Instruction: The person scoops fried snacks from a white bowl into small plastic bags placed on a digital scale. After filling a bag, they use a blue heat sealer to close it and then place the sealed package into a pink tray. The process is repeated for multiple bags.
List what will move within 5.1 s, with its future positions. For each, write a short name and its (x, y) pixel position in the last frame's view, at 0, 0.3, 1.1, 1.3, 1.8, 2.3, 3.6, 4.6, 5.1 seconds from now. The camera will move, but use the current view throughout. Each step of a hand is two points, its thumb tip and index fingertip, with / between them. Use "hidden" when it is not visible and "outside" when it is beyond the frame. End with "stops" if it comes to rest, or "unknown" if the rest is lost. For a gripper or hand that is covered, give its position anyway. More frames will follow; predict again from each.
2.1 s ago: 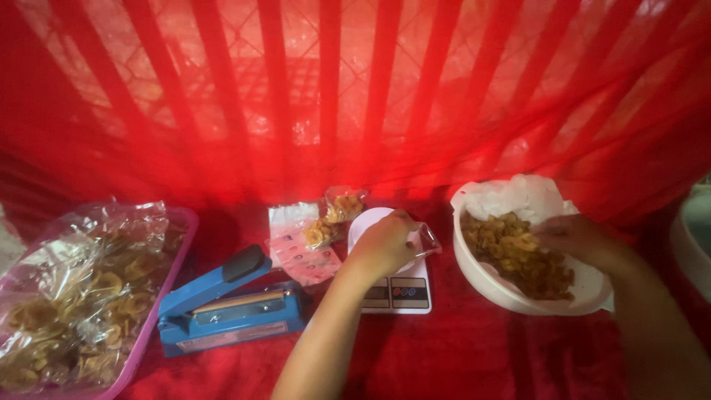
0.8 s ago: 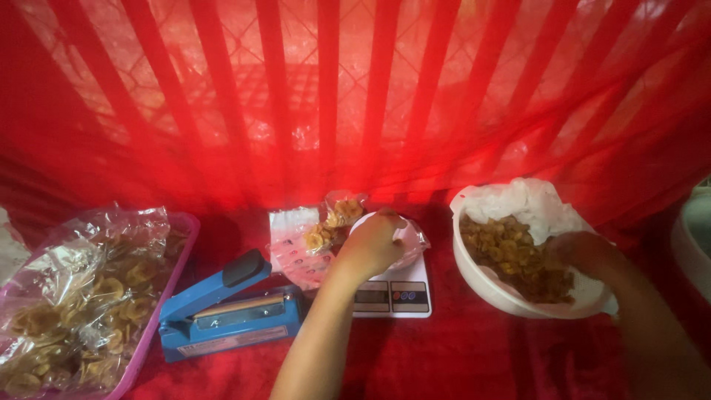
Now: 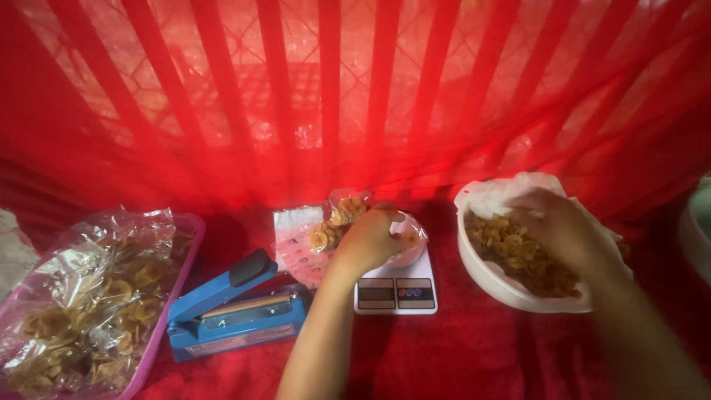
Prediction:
left hand: (414, 241)/(404, 220) (416, 243)/(404, 225) (417, 248)/(408, 231) (417, 247)/(407, 228) (418, 250)/(410, 232) (405, 247)/(407, 229) (383, 214)/(392, 210) (396, 227)/(411, 214) (394, 224)/(409, 210)
right hand: (516, 218)/(507, 211) (554, 252)/(551, 253) (548, 258)/(543, 260) (555, 254)/(549, 256) (442, 247)/(432, 240) (425, 243)/(407, 231) (415, 247)/(401, 230) (466, 235)/(451, 229) (535, 277)/(534, 266)

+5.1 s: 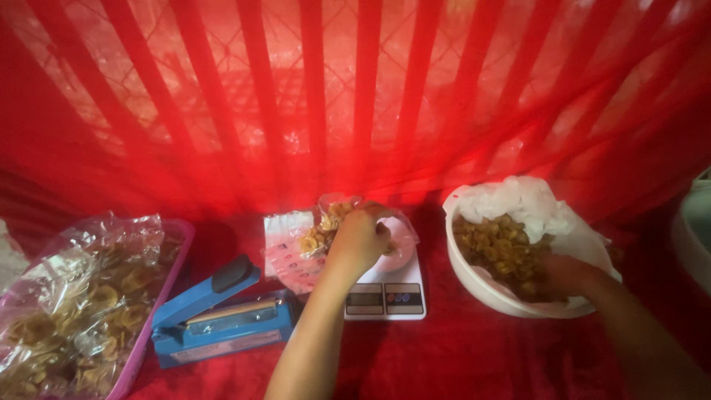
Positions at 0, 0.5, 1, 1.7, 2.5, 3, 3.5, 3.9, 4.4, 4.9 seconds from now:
fried snack chip: hidden hidden (534, 257) (411, 229) hidden hidden hidden hidden hidden hidden
fried snack chip: hidden hidden hidden hidden hidden hidden (505, 256) (451, 224) hidden hidden
left hand: (383, 230)/(398, 216) (385, 242)/(396, 221) (382, 233)/(393, 216) (395, 237)/(410, 219) (376, 231)/(384, 222) (376, 232)/(390, 219) (378, 236)/(399, 227) (389, 240)/(401, 235) (391, 245)/(407, 236) (392, 244)/(411, 233)
right hand: (530, 279)/(529, 269) (527, 249)/(523, 235) (535, 271)/(533, 262) (422, 230)/(420, 215) (513, 241)/(512, 239) (531, 272)/(532, 275) (500, 269)/(508, 264) (456, 219)/(448, 214) (455, 216)/(440, 200) (520, 253)/(514, 240)

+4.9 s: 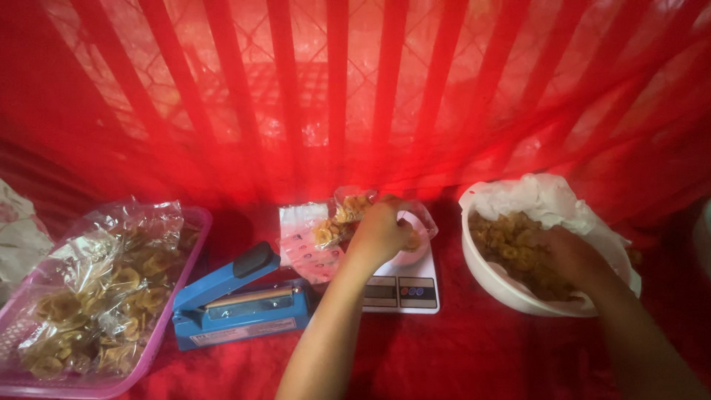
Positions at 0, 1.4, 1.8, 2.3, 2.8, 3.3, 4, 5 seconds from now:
fried snack chip: hidden hidden (517, 227) (455, 210) hidden hidden hidden hidden
left hand: (410, 236)/(429, 225) (402, 228)/(425, 222) (408, 232)/(429, 224) (417, 239)/(433, 216) (400, 225)/(418, 216) (401, 227)/(418, 216) (398, 220)/(406, 206) (398, 218)/(404, 202)
right hand: (534, 252)/(528, 239) (515, 230)/(515, 225) (523, 227)/(518, 223) (463, 208)/(460, 193) (548, 227)/(547, 216) (529, 267)/(520, 244) (539, 261)/(533, 253) (551, 219)/(545, 221)

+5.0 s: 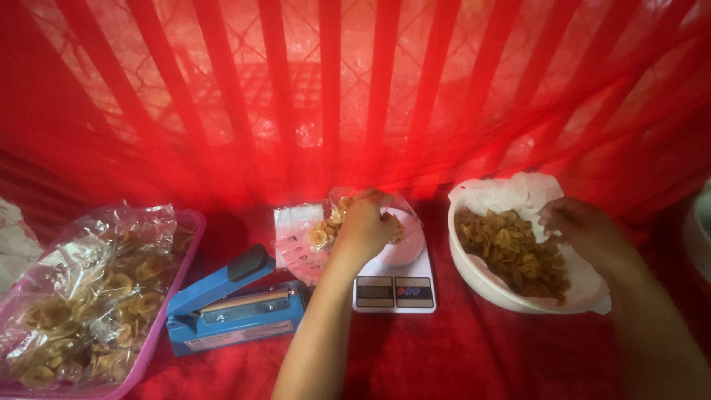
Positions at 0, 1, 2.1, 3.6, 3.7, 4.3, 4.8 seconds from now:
right hand: (543, 219)/(538, 220) (563, 227)/(555, 225) (545, 256)/(539, 254) (512, 259)/(516, 241) (514, 280)/(517, 254) (525, 227)/(521, 222) (527, 258)/(528, 251)

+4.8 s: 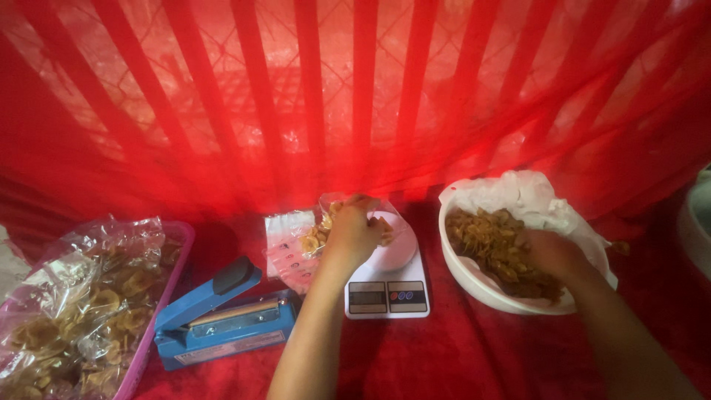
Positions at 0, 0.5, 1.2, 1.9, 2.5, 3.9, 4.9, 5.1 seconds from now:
left hand: (375, 219)/(381, 206) (391, 230)/(398, 215) (386, 226)/(395, 209) (388, 227)/(403, 220) (384, 224)/(386, 208) (386, 225)/(391, 204) (387, 231)/(391, 211) (384, 226)/(390, 208)
right hand: (521, 255)/(522, 248) (518, 236)/(518, 232) (494, 232)/(485, 222) (466, 208)/(459, 189) (507, 274)/(509, 268) (487, 229)/(485, 223) (507, 230)/(505, 225) (505, 230)/(505, 225)

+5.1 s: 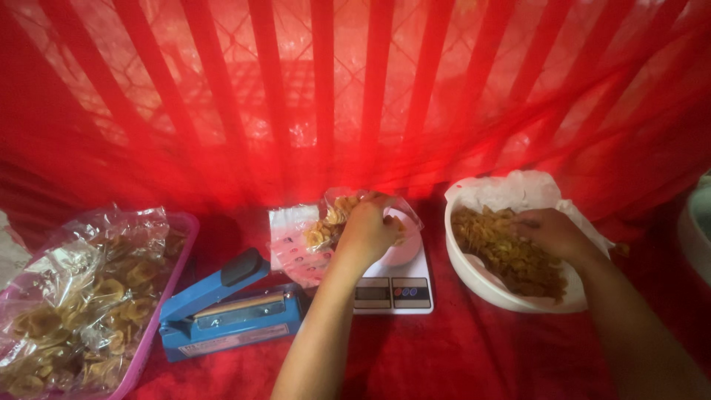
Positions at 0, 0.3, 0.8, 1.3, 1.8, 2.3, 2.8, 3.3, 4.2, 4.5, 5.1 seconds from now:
fried snack chip: (508, 227) (443, 205) hidden hidden hidden hidden hidden hidden hidden hidden hidden
left hand: (394, 222)/(399, 204) (399, 230)/(412, 220) (406, 234)/(413, 216) (400, 229)/(408, 216) (401, 232)/(414, 218) (398, 232)/(413, 222) (408, 234)/(411, 219) (379, 227)/(385, 219) (386, 244)/(386, 243) (386, 237)/(384, 240) (385, 252)/(395, 250)
right hand: (511, 229)/(511, 225) (454, 216)/(446, 204) (452, 225)/(434, 209) (495, 241)/(496, 232) (443, 208)/(442, 200) (481, 233)/(479, 226) (430, 217)/(420, 204) (416, 234)/(414, 227) (421, 242)/(410, 239) (442, 226)/(438, 220) (467, 226)/(458, 213)

